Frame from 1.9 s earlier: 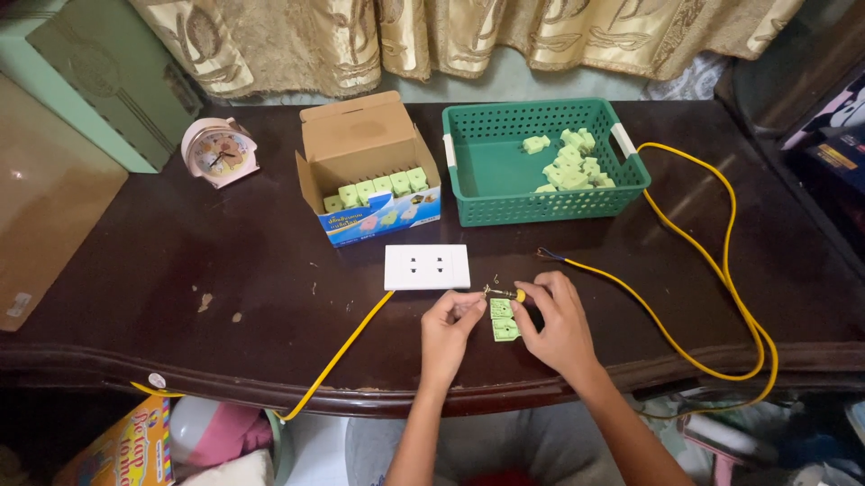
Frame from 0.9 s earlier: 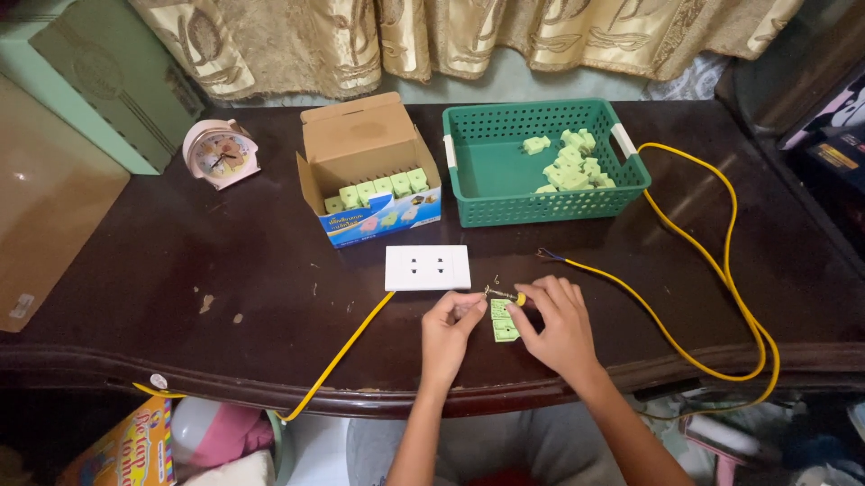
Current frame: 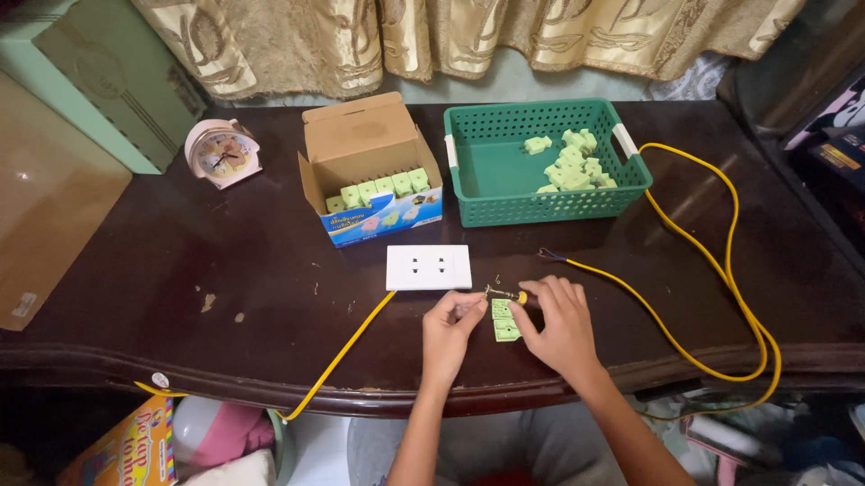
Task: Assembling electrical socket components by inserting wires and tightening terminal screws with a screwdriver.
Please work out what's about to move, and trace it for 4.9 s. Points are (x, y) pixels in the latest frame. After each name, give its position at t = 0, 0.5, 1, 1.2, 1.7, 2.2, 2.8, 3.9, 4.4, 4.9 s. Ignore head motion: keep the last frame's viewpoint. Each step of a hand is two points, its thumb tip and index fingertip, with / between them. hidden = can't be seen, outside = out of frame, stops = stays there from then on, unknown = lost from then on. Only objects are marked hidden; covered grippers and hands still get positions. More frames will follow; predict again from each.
red and yellow screwdriver: (524, 297) (525, 297) (525, 297) (526, 296) (530, 292) (589, 246) (601, 251) stops
left hand: (490, 306)/(488, 297) (488, 306)/(486, 297) (488, 307)/(486, 297) (489, 306)/(487, 297) (482, 303)/(480, 292) (477, 300)/(476, 290) (476, 295)/(474, 288) (473, 300)/(471, 288) (476, 310)/(469, 306) (470, 309)/(465, 313)
right hand: (509, 305)/(523, 289) (514, 304)/(520, 291) (512, 305)/(520, 286) (517, 303)/(521, 287) (519, 299)/(525, 284) (581, 248)/(587, 239) (575, 267)/(579, 265) (530, 295)/(533, 290) (537, 298)/(537, 293) (534, 302)/(534, 296)

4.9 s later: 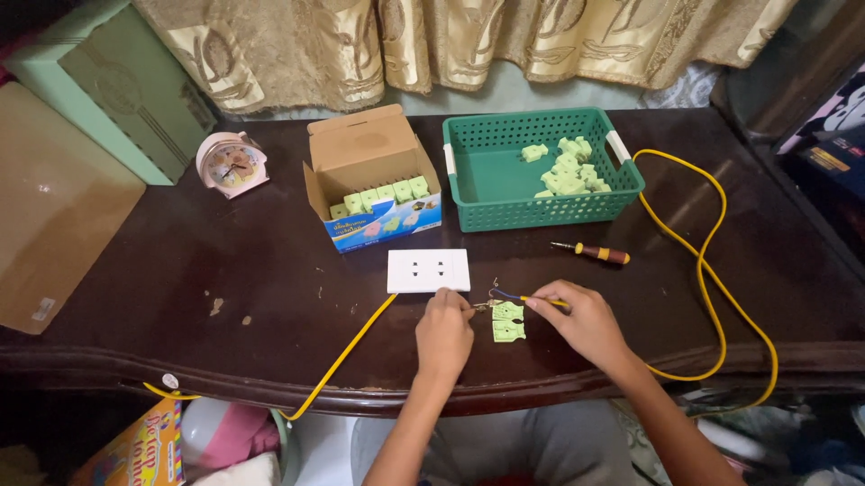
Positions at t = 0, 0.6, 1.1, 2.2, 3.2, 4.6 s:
light green plug casing half: (508, 332) (508, 332) (508, 332) (508, 332) (504, 339) (510, 311)
left hand: (470, 311)/(464, 315) (475, 302)/(470, 310) (485, 296)/(484, 304) (481, 308)/(485, 318) (506, 357)/(493, 342) (506, 321)/(504, 307)
right hand: (531, 303)/(531, 298) (527, 315)/(527, 312) (538, 314)/(543, 310) (538, 315)/(544, 314) (534, 317)/(540, 317) (520, 327)/(513, 303)

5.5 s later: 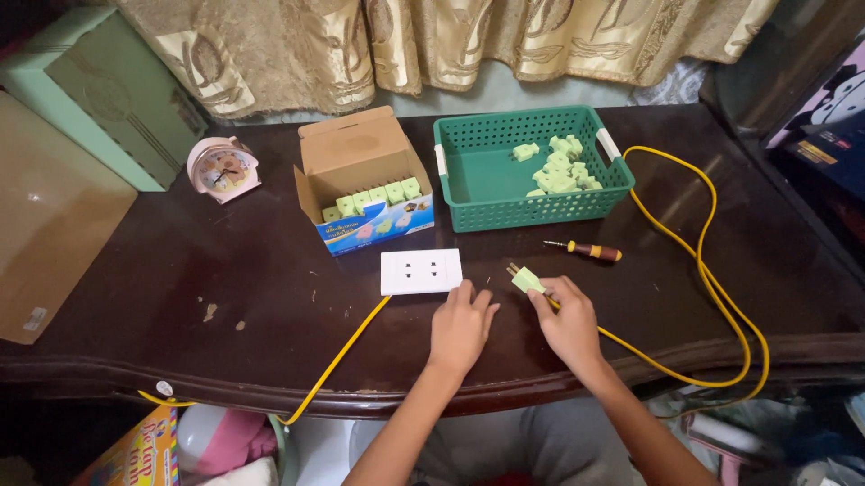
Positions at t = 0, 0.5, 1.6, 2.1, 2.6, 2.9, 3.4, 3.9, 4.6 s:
red and yellow screwdriver: (588, 250) (588, 250) (588, 250) (588, 250) (588, 250) (588, 250) (588, 250) (583, 244) (491, 289)
metal plug prongs: (512, 270) (489, 272) (473, 245) (453, 258) (452, 261) (450, 264) stops
light green plug casing half: (527, 282) (506, 281) (476, 263) (459, 274) (459, 276) (459, 277) (453, 277) stops
light green plug casing half: (527, 279) (506, 278) (479, 263) (460, 273) (460, 274) (460, 276) stops
left hand: (496, 307)/(485, 299) (507, 293)/(499, 297) (485, 281)/(477, 261) (464, 286)/(459, 275) (462, 287)/(462, 277) (461, 286)/(465, 277) (454, 287)/(457, 279) stops
right hand: (530, 293)/(537, 287) (511, 295)/(505, 287) (487, 309)/(483, 263) (487, 279)/(494, 272) (465, 282)/(470, 279) (463, 282)/(463, 280) (467, 298)/(455, 281) (576, 250)/(587, 237) (484, 298)/(493, 287)

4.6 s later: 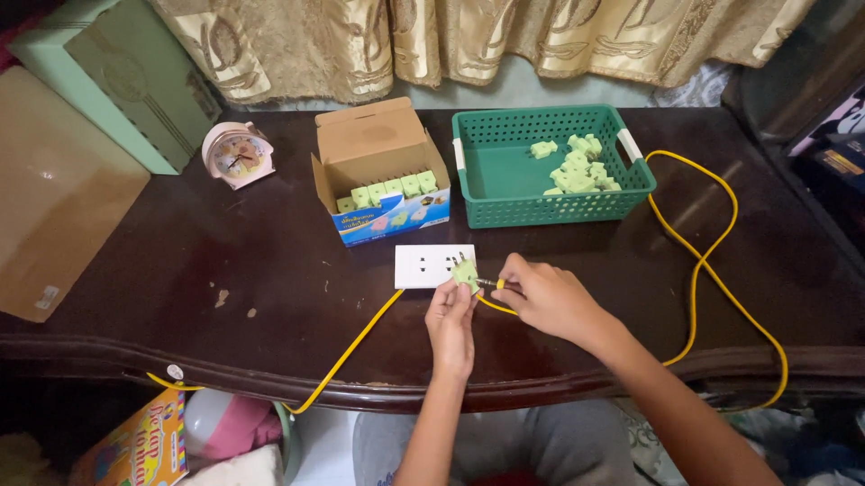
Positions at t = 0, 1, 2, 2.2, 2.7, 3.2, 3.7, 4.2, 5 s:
right hand: (499, 295)/(509, 284) (497, 279)/(509, 284) (483, 294)/(503, 276) (495, 301)/(512, 286) (494, 289)/(507, 276) (502, 286)/(508, 292) (496, 305)/(509, 296) (501, 285)/(505, 308) (500, 288)/(506, 314)

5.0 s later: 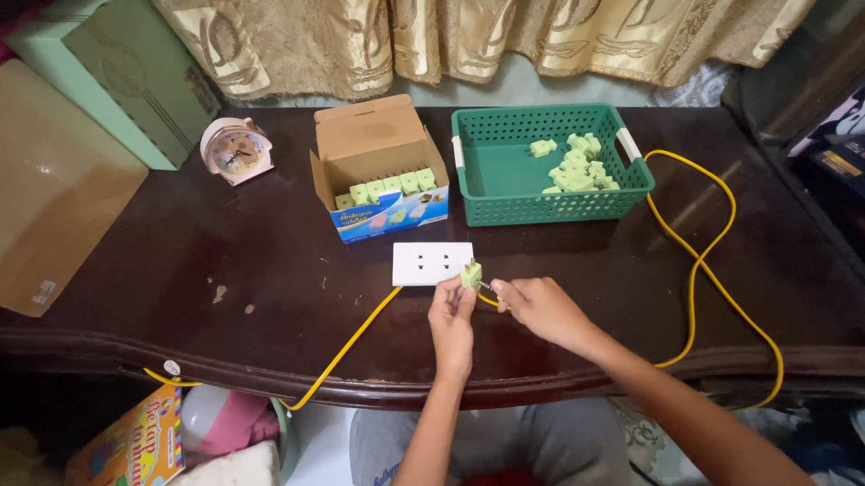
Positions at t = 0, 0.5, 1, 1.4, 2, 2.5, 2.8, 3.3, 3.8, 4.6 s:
red and yellow screwdriver: (503, 293) (508, 298) (509, 307) (546, 257) (559, 257) stops
long yellow cable: (696, 254) (696, 252) (695, 253) (693, 253) (694, 251) (680, 238) (672, 232) stops
metal plug prongs: (470, 262) (471, 261) (466, 261) (442, 262) (442, 261) hidden hidden hidden hidden hidden
light green plug casing half: (470, 275) (471, 275) (468, 275) (456, 275) (454, 272) (461, 249) (450, 246) stops
light green plug casing half: (473, 275) (474, 275) (470, 275) (457, 274) (456, 270) (461, 246) (452, 245) stops
left hand: (471, 287)/(470, 273) (471, 288)/(471, 273) (467, 288)/(466, 275) (455, 281)/(449, 263) (459, 280)/(444, 253) (456, 283)/(398, 236) (456, 282)/(397, 247) (454, 285)/(395, 249) stops
right hand: (497, 285)/(503, 311) (491, 293)/(500, 301) (494, 281)/(493, 310) (537, 256)/(543, 253) (502, 290)/(499, 310) (463, 251)/(465, 239) (449, 257)/(450, 243) (445, 260)/(450, 244) (439, 265)/(447, 239) (440, 266)/(451, 242)

